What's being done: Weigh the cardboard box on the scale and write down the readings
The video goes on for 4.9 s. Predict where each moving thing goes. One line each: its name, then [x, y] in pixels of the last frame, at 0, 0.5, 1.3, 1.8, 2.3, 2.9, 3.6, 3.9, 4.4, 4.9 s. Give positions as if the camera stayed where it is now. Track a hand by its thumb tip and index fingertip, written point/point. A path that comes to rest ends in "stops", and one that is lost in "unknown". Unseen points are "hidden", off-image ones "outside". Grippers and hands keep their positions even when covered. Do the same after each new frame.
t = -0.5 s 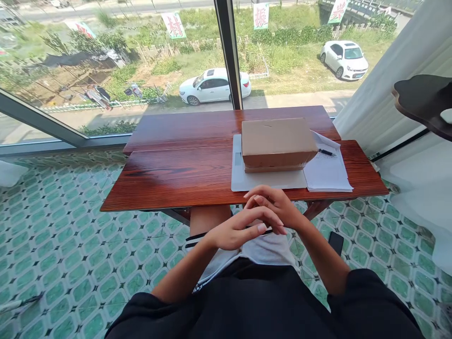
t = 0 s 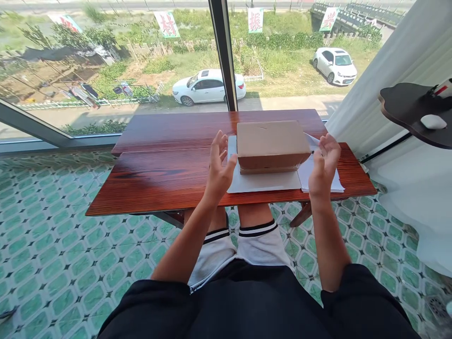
brown cardboard box: [272, 146] [272, 145] [271, 143] [251, 136] [196, 141] [173, 157] [173, 160] [173, 160] [181, 161] [181, 161]
left hand: [237, 154]/[223, 131] [247, 151]/[239, 137] [244, 150]/[239, 135] [219, 145]/[216, 129] [165, 155]/[161, 136] [141, 173]/[133, 156] [145, 176]/[139, 159] [144, 176]/[133, 161] [182, 160]/[164, 136] [298, 191]/[314, 193]
right hand: [318, 151]/[325, 135] [307, 148]/[308, 139] [305, 149]/[306, 136] [286, 142]/[287, 129] [238, 143]/[238, 130] [209, 156]/[209, 143] [208, 159]/[208, 147] [207, 158]/[208, 146] [257, 133]/[251, 125] [314, 133]/[310, 130]

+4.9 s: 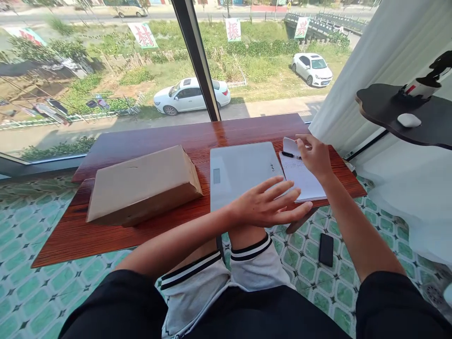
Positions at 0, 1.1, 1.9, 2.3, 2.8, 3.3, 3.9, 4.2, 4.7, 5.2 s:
black pen: [292, 155] [296, 148] [304, 160] [302, 159] [301, 159] [301, 159] [302, 158] [302, 158] [304, 157] [307, 160]
left hand: [289, 209]/[306, 211] [308, 218]/[318, 208] [311, 218]/[318, 209] [310, 217]/[322, 209] stops
right hand: [299, 140]/[294, 137] [312, 155]/[315, 153] [290, 161]/[296, 167] [291, 160]/[298, 169] [290, 159]/[297, 168] [291, 160]/[297, 168] [291, 159]/[298, 168] [291, 160]/[298, 169] [293, 160]/[299, 168] [308, 149]/[314, 146]

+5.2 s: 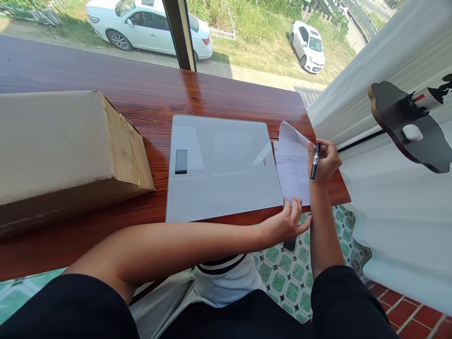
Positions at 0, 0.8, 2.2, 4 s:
brown cardboard box: [69, 155] [69, 155] [69, 155] outside
black pen: [315, 162] [297, 150] [305, 160] [305, 160]
left hand: [298, 224]/[311, 216] [295, 225]/[307, 217] [205, 264]/[212, 258] outside
right hand: [310, 144]/[316, 142] [300, 154]/[300, 144] [311, 149]/[309, 148] [103, 170]/[120, 143]

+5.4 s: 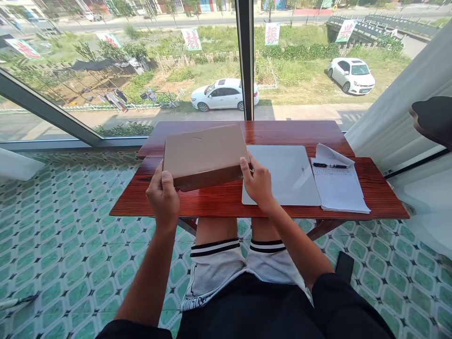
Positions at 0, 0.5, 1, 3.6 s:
brown cardboard box: [206, 157] [248, 148] [282, 150] [290, 156]
right hand: [243, 159]/[241, 150] [288, 152]/[281, 153] [326, 155]/[314, 167] [342, 162]/[334, 154]

